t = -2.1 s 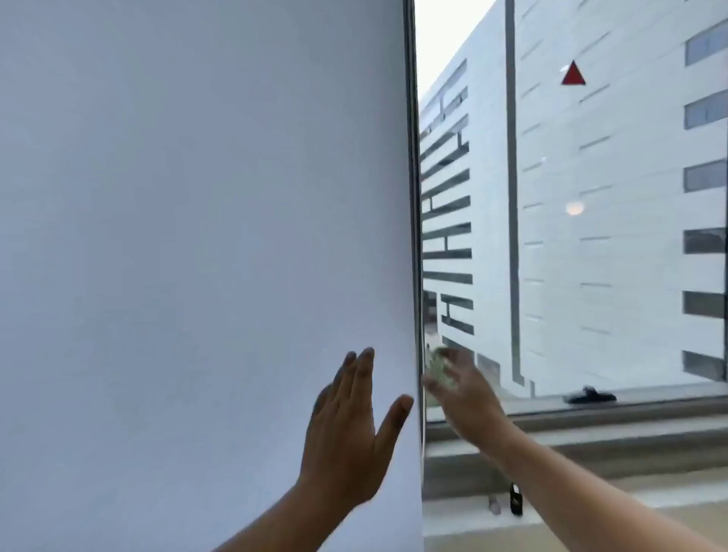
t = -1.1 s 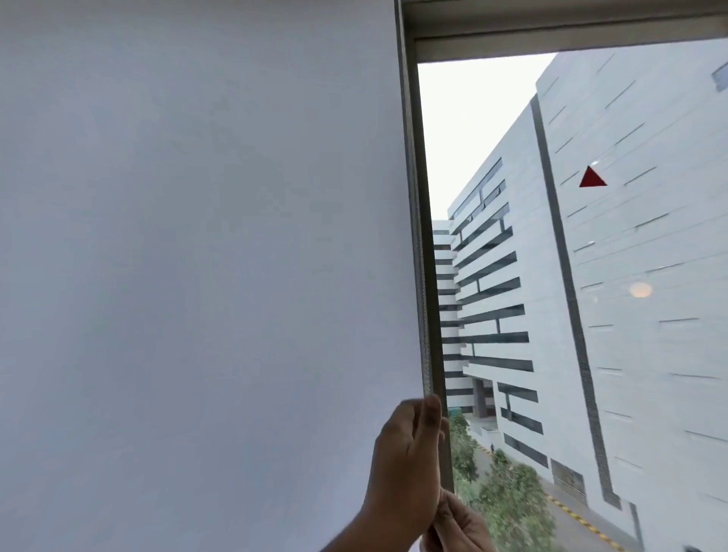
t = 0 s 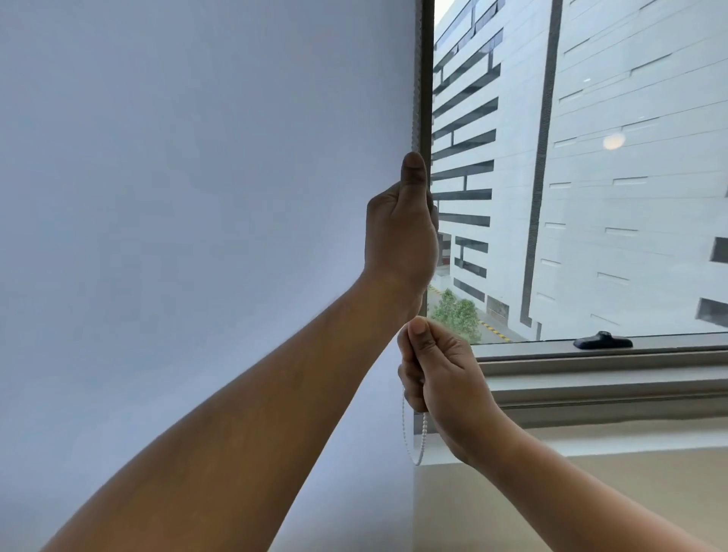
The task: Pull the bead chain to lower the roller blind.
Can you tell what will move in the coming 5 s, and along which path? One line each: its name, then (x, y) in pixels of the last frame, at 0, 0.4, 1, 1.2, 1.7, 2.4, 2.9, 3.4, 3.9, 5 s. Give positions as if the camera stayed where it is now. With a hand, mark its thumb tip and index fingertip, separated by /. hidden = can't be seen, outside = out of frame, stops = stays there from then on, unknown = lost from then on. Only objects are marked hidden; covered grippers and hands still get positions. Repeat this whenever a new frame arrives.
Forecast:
white bead chain: (416, 142) (430, 251) (439, 277) (436, 252) (414, 324) (405, 228) (399, 269) (407, 282) (423, 244) (396, 217)
white roller blind: (205, 250) (227, 310) (236, 312) (236, 312) (226, 329) (222, 277) (235, 299) (229, 293) (229, 293) (195, 259)
left hand: (412, 159)/(416, 215) (431, 263)/(432, 320) (439, 312)/(440, 367) (437, 310)/(436, 365) (429, 422)/(415, 472) (394, 238)/(394, 285) (393, 283)/(385, 338) (402, 347)/(401, 402) (415, 348)/(412, 406) (387, 220)/(392, 281)
right hand: (413, 319)/(413, 361) (407, 399)/(420, 446) (439, 290)/(426, 288) (431, 233)/(420, 253) (417, 345)/(416, 371) (407, 360)/(410, 392) (399, 407)/(406, 443) (434, 309)/(412, 325) (425, 240)/(420, 267) (396, 345)/(398, 379)

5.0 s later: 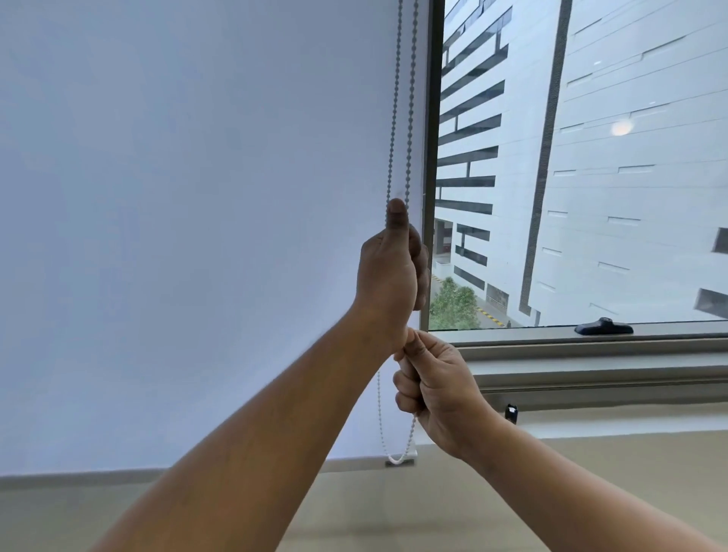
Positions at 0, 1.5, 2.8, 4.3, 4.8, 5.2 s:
white bead chain: (408, 193) (429, 216) (401, 213) (420, 267) (400, 188) (413, 202)
white roller blind: (205, 233) (213, 245) (205, 204) (235, 204) (209, 157) (214, 154)
left hand: (397, 198)/(401, 260) (419, 325)/(412, 378) (400, 226)/(393, 275) (401, 368)/(434, 393) (395, 199)/(419, 249) (404, 215)/(400, 273)
right hand: (403, 324)/(405, 357) (432, 213)/(430, 247) (393, 342)/(400, 377) (425, 284)/(429, 329) (396, 330)/(407, 376) (412, 343)/(424, 387)

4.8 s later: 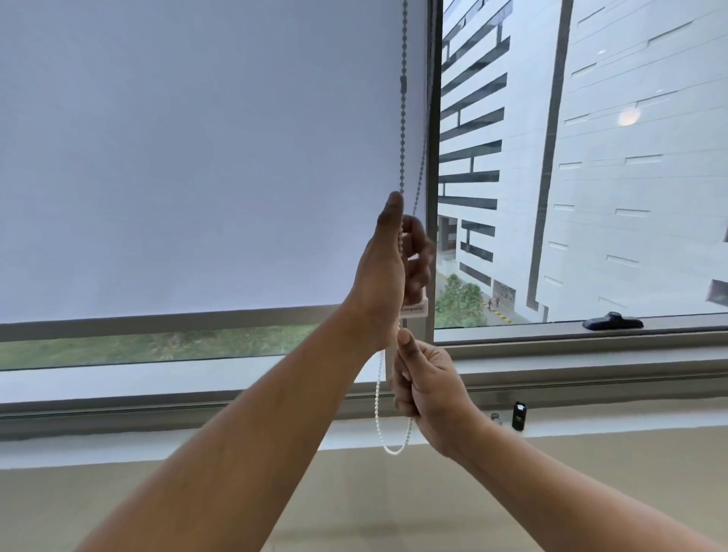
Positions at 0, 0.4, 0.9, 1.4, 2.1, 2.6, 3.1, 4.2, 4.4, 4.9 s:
white bead chain: (402, 188) (415, 201) (430, 281) (443, 266) (426, 290) (409, 190) (420, 255) (432, 255) (420, 254) (404, 143)
white roller blind: (210, 163) (215, 159) (231, 173) (230, 171) (260, 193) (238, 144) (235, 104) (228, 100) (220, 98) (196, 49)
left hand: (397, 199)/(422, 248) (406, 215)/(404, 273) (424, 343)/(429, 396) (439, 348)/(436, 399) (409, 371)/(460, 399) (404, 201)/(422, 253) (419, 334)/(425, 388) (419, 385)/(458, 426) (398, 320)/(445, 344) (401, 153)/(403, 214)
right hand: (401, 330)/(413, 376) (417, 343)/(431, 387) (427, 451)/(437, 463) (440, 253)/(429, 278) (429, 322)/(426, 350) (408, 328)/(408, 358) (412, 418)/(421, 450) (436, 284)/(432, 316) (424, 300)/(420, 331) (406, 301)/(407, 333)

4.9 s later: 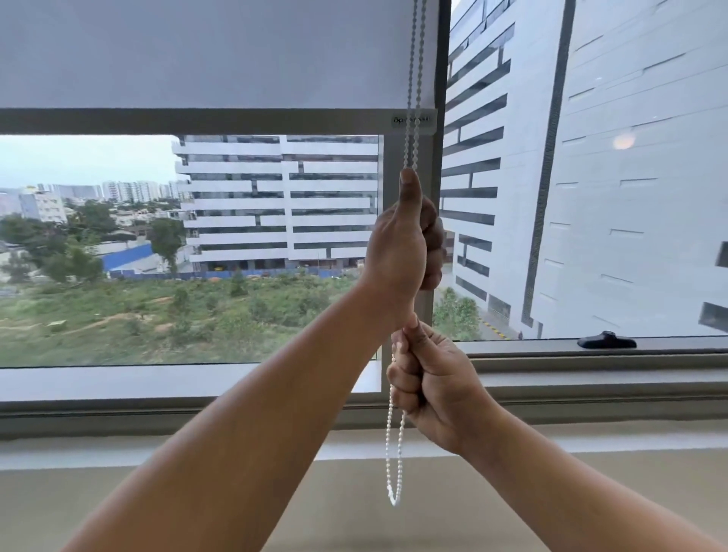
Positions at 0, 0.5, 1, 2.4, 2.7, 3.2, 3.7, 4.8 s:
white bead chain: (412, 162) (411, 254) (398, 278) (403, 232) (400, 260) (409, 282) (414, 266) (397, 196)
white roller blind: (218, 66) (228, 55) hidden hidden hidden hidden hidden hidden
left hand: (408, 170)/(408, 228) (407, 311)/(408, 366) (394, 346)/(400, 402) (396, 248)/(398, 306) (396, 297)/(392, 354) (401, 396)/(404, 448) (402, 408)/(393, 456) (389, 208)/(396, 272)
right hand: (408, 313)/(408, 345) (405, 435)/(414, 483) (419, 356)/(403, 357) (376, 407)/(387, 449) (367, 448)/(391, 488) (407, 401)/(385, 389) (421, 272)/(414, 305) (378, 397)/(390, 440)

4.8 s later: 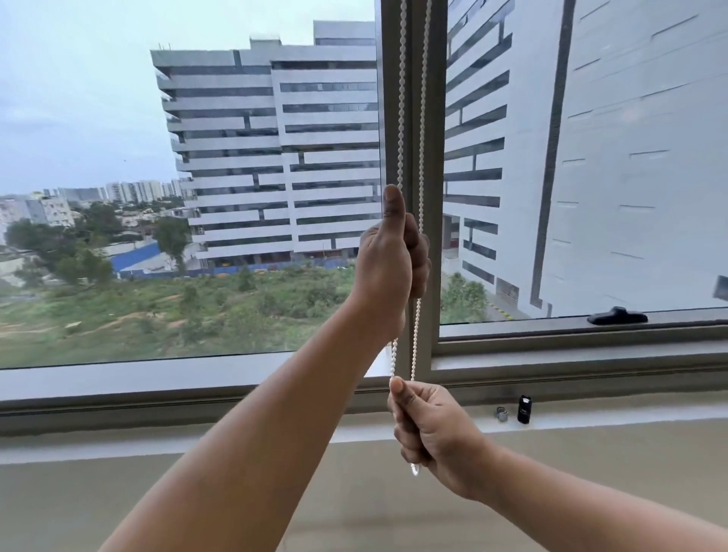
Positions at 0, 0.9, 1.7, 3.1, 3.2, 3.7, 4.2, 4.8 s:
white bead chain: (400, 176) (415, 240) (417, 237) (424, 252) (426, 253) (429, 273) (408, 258) (405, 260)
left hand: (393, 190)/(403, 253) (411, 318)/(423, 375) (408, 298)/(437, 335) (418, 368)/(416, 410) (421, 370)/(419, 413) (429, 369)/(429, 409) (413, 294)/(421, 312) (402, 292)/(407, 338)
right hand: (390, 377)/(404, 417) (426, 322)/(403, 317) (418, 332)/(429, 373) (409, 320)/(400, 340) (418, 285)/(401, 311) (433, 288)/(433, 329) (406, 380)/(414, 420) (390, 400)/(406, 442)

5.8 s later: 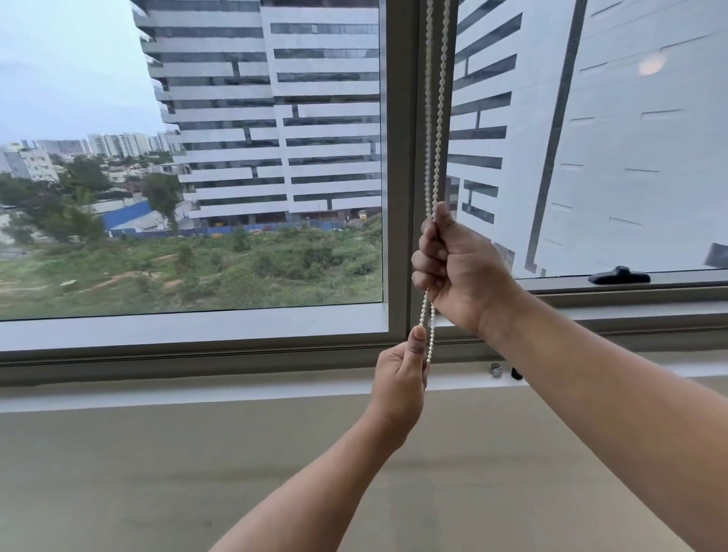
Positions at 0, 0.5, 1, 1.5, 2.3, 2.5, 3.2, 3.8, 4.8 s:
white bead chain: (436, 193) (422, 221) (418, 173) (414, 191) (431, 173) (445, 164) (423, 205) (414, 159) (421, 185)
left hand: (421, 328)/(415, 372) (391, 289)/(427, 332) (405, 190)/(421, 249) (410, 260)/(407, 317) (422, 289)/(416, 342) (429, 292)/(423, 347) (395, 229)/(431, 261) (405, 174)/(414, 236) (414, 273)/(426, 327)
right hand: (435, 200)/(431, 232) (422, 269)/(421, 300) (412, 290)/(413, 325) (402, 348)/(404, 381) (445, 177)/(418, 197) (447, 177)/(431, 194) (420, 284)/(415, 305) (405, 290)/(410, 313) (426, 250)/(405, 245)

